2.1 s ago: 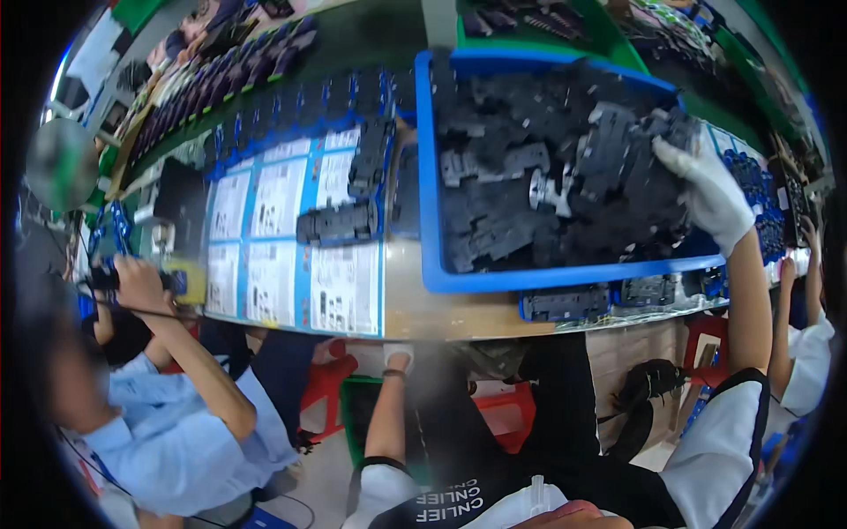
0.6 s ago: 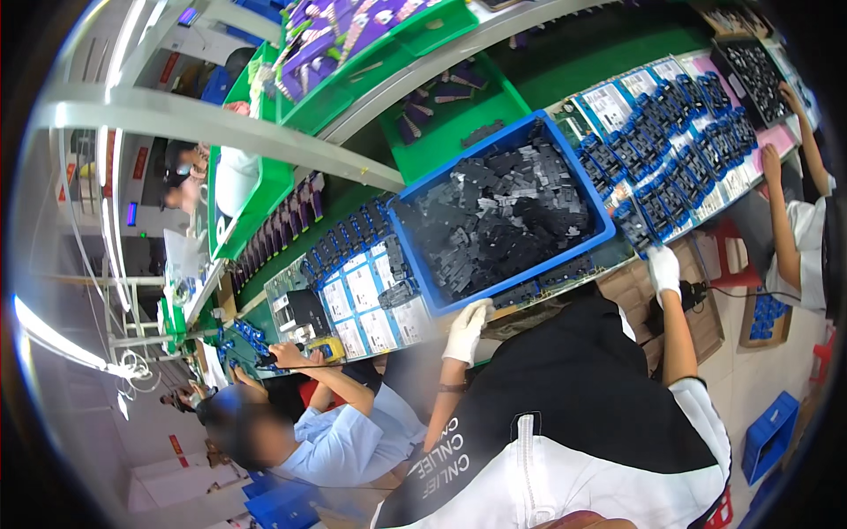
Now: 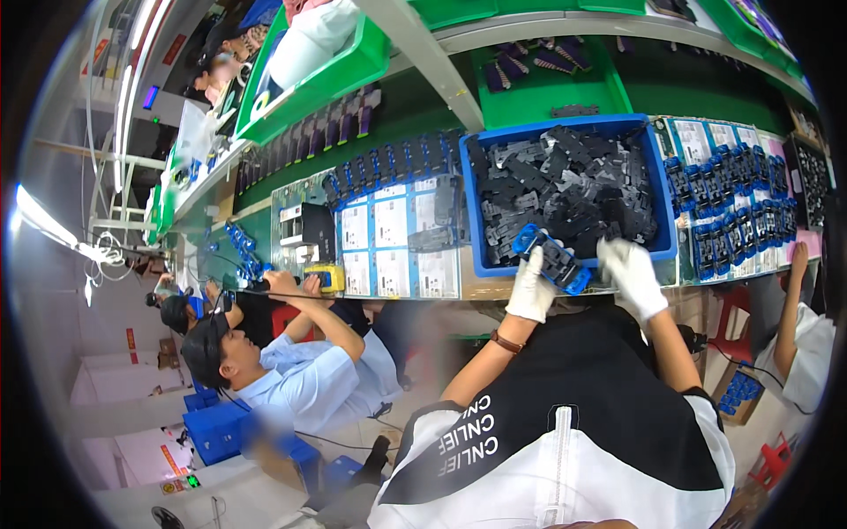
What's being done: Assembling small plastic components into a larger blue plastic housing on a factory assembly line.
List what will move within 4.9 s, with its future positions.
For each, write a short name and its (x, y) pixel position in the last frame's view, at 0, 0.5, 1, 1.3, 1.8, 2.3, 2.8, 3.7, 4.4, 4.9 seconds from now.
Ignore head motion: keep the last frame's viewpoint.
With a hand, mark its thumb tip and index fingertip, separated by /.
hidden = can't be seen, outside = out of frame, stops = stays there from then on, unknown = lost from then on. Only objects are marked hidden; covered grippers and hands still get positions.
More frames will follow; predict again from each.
blue toy car body: (551, 259) (533, 269) (538, 274) (545, 270) (575, 281) (559, 255) (554, 255) (546, 260) (537, 255) (421, 221)
black plastic chassis plate: hidden hidden (583, 196) (590, 200) (622, 247) (589, 237) (600, 209) (549, 263) (538, 257) (421, 219)
left hand: (537, 249)/(547, 234) (501, 253)/(525, 240) (504, 259)/(531, 245) (508, 256)/(532, 230) (548, 255)/(578, 235) (504, 236)/(545, 218) (496, 246)/(533, 220) (537, 253)/(524, 232) (527, 246)/(514, 233) (432, 220)/(414, 220)
right hand: (602, 251)/(607, 267) (608, 195)/(612, 196) (611, 192)/(611, 192) (624, 192)/(624, 196) (614, 209)/(608, 206) (592, 256)/(585, 218) (613, 242)/(615, 210) (590, 276)/(588, 245) (564, 277)/(566, 249) (589, 245)/(587, 228)

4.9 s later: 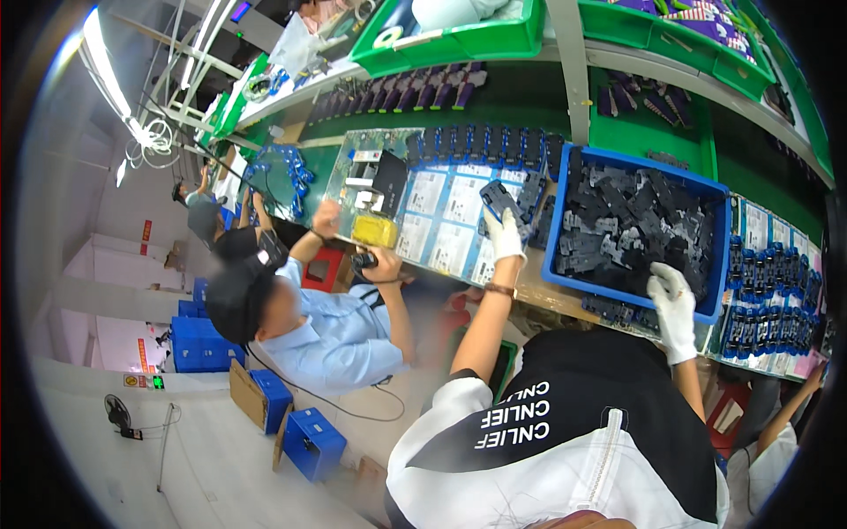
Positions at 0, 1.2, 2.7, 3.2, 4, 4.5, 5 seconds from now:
blue toy car body: (502, 206) (514, 187) stops
black plastic chassis plate: (503, 205) (514, 187) stops
blue toy car body: hidden (729, 340) (651, 320) (648, 313) (637, 287) (636, 276) (642, 273)
black plastic chassis plate: hidden hidden (697, 294) (676, 299) (657, 288) (638, 275) (639, 274)
left hand: (514, 209)/(494, 203) (573, 194)/(567, 185) (612, 268)/(655, 275) (607, 264)/(651, 269) (590, 265)/(638, 249) (633, 268)/(628, 243) (633, 269)/(627, 241)
right hand: (655, 285)/(657, 269) (725, 360)/(718, 367) (704, 291)/(709, 285) (672, 304)/(676, 280) (667, 317)/(672, 289) (660, 309)/(661, 279) (654, 292)/(652, 274)

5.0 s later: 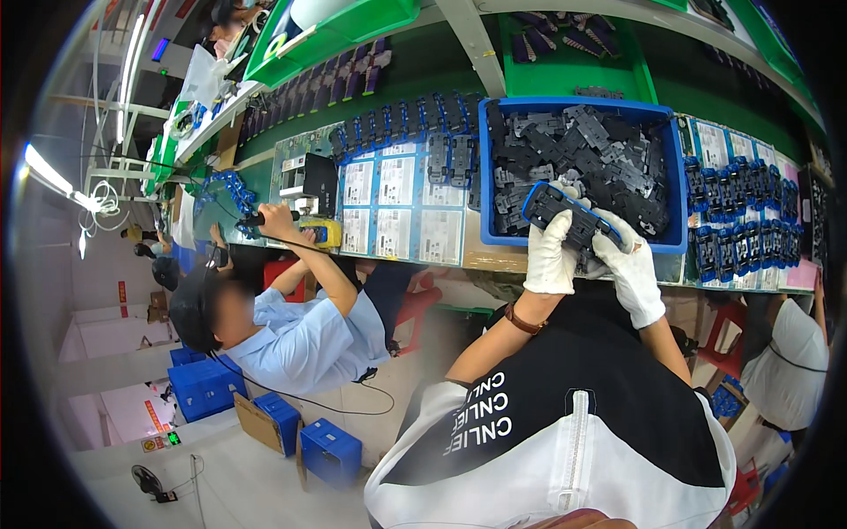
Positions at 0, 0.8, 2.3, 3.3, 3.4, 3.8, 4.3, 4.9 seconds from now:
blue toy car body: (573, 220) (568, 221) (402, 173) (415, 162) stops
black plastic chassis plate: (570, 221) (564, 225) (402, 172) (415, 162) stops
blue toy car body: hidden hidden hidden (706, 240) (665, 221) (569, 215) (586, 235) (605, 262)
black plastic chassis plate: hidden hidden hidden hidden hidden hidden (661, 167) (644, 211)
left hand: (568, 215)/(557, 186) (568, 225)/(560, 193) (403, 169)/(389, 168) (576, 208)/(570, 185) (609, 225)/(606, 194) (541, 206)/(564, 190) (552, 213)/(583, 197) (575, 225)/(615, 223)
right hand: (598, 236)/(595, 216) (595, 243)/(599, 221) (655, 245)/(656, 236) (711, 266)/(705, 279) (684, 251)/(679, 266) (650, 188)/(662, 183) (685, 176)/(687, 175) (654, 216)/(643, 186)

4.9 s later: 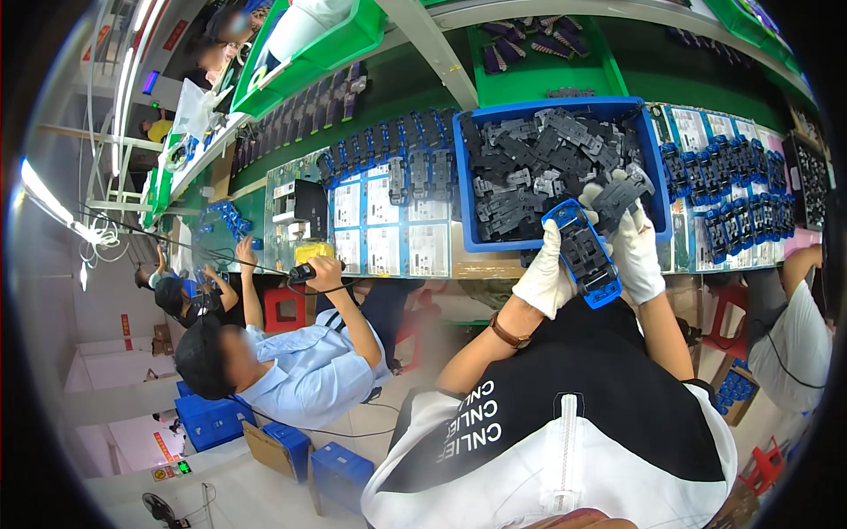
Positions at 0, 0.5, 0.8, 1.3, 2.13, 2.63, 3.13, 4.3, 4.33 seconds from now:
blue toy car body: (582, 254) (552, 232) (551, 232) (546, 226) (528, 219) (516, 217) (396, 197) hidden hidden
black plastic chassis plate: (618, 200) (568, 234) (556, 229) (546, 230) (529, 222) (513, 221) (396, 195) hidden hidden
left hand: (547, 221)/(590, 215) (518, 225)/(559, 205) (518, 235)/(555, 205) (532, 216)/(531, 197) (516, 210)/(510, 197) (507, 207)/(499, 194) (381, 188)/(391, 186) (398, 175)/(397, 174) (396, 175)/(394, 172)
right hand: (627, 202)/(615, 175) (576, 254)/(589, 216) (562, 251)/(569, 213) (575, 248)/(581, 215) (557, 240)/(561, 215) (540, 234)/(541, 213) (584, 217)/(581, 207) (657, 244)/(655, 238) (660, 248)/(659, 243)

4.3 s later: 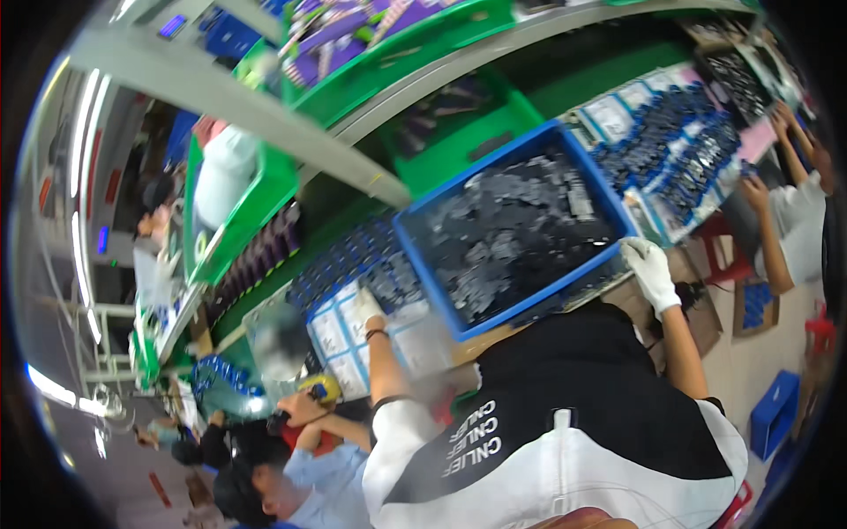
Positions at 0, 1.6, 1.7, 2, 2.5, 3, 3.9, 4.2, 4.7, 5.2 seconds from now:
blue toy car body: hidden (675, 201) (671, 197) (696, 220) (566, 276) (549, 291) (555, 288) (544, 290) (542, 291) (528, 294)
black plastic chassis plate: hidden hidden hidden hidden hidden (588, 212) (576, 230) (549, 288) (544, 292) (530, 295)
left hand: (365, 286)/(362, 284) (455, 298)/(457, 292) (456, 298)/(459, 292) (506, 293)/(508, 281) (562, 279)/(556, 256) (524, 288)/(531, 271) (497, 296)/(530, 262) (490, 304)/(531, 265) (530, 288)/(525, 270) (507, 290)/(504, 279)
right hand: (633, 249)/(629, 245) (687, 223)/(688, 225) (688, 222)/(689, 227) (703, 241)/(705, 250) (607, 271)/(614, 281) (604, 211)/(603, 202) (587, 257)/(579, 228) (573, 310)/(559, 289) (575, 304)/(575, 269) (558, 311)/(553, 278)

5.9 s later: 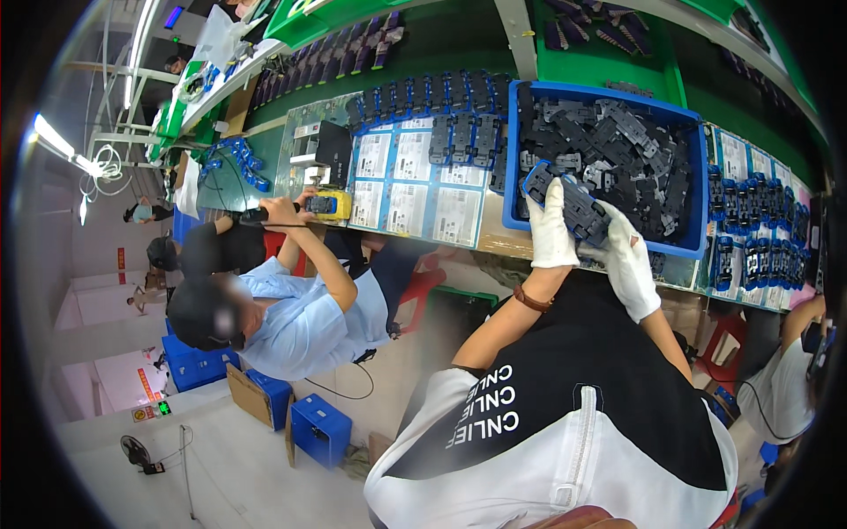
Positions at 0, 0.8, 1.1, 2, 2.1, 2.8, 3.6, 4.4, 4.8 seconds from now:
blue toy car body: (566, 204) (537, 202) (461, 206) (472, 202) stops
black plastic chassis plate: (568, 206) (537, 202) (461, 205) (472, 202) stops
blue toy car body: (721, 262) (721, 262) (721, 262) (727, 264) (714, 243) (584, 231) (601, 244) (603, 219) (599, 215)
black plastic chassis plate: hidden hidden hidden hidden hidden (650, 199) (643, 233) (612, 222) (601, 217)
left hand: (556, 185)/(549, 174) (518, 185)/(504, 178) (456, 196)/(444, 190) (461, 188)/(453, 183) (546, 195)/(540, 178) (561, 214)/(582, 204) (585, 207)/(612, 209) (559, 200)/(610, 191) (606, 210)/(607, 195)
right hand: (603, 225)/(598, 204) (581, 223)/(580, 201) (667, 238)/(665, 226) (730, 287)/(726, 297) (724, 275)/(718, 285) (668, 205)/(668, 201) (672, 231)/(668, 212) (621, 257)/(630, 221) (621, 248)/(633, 213)

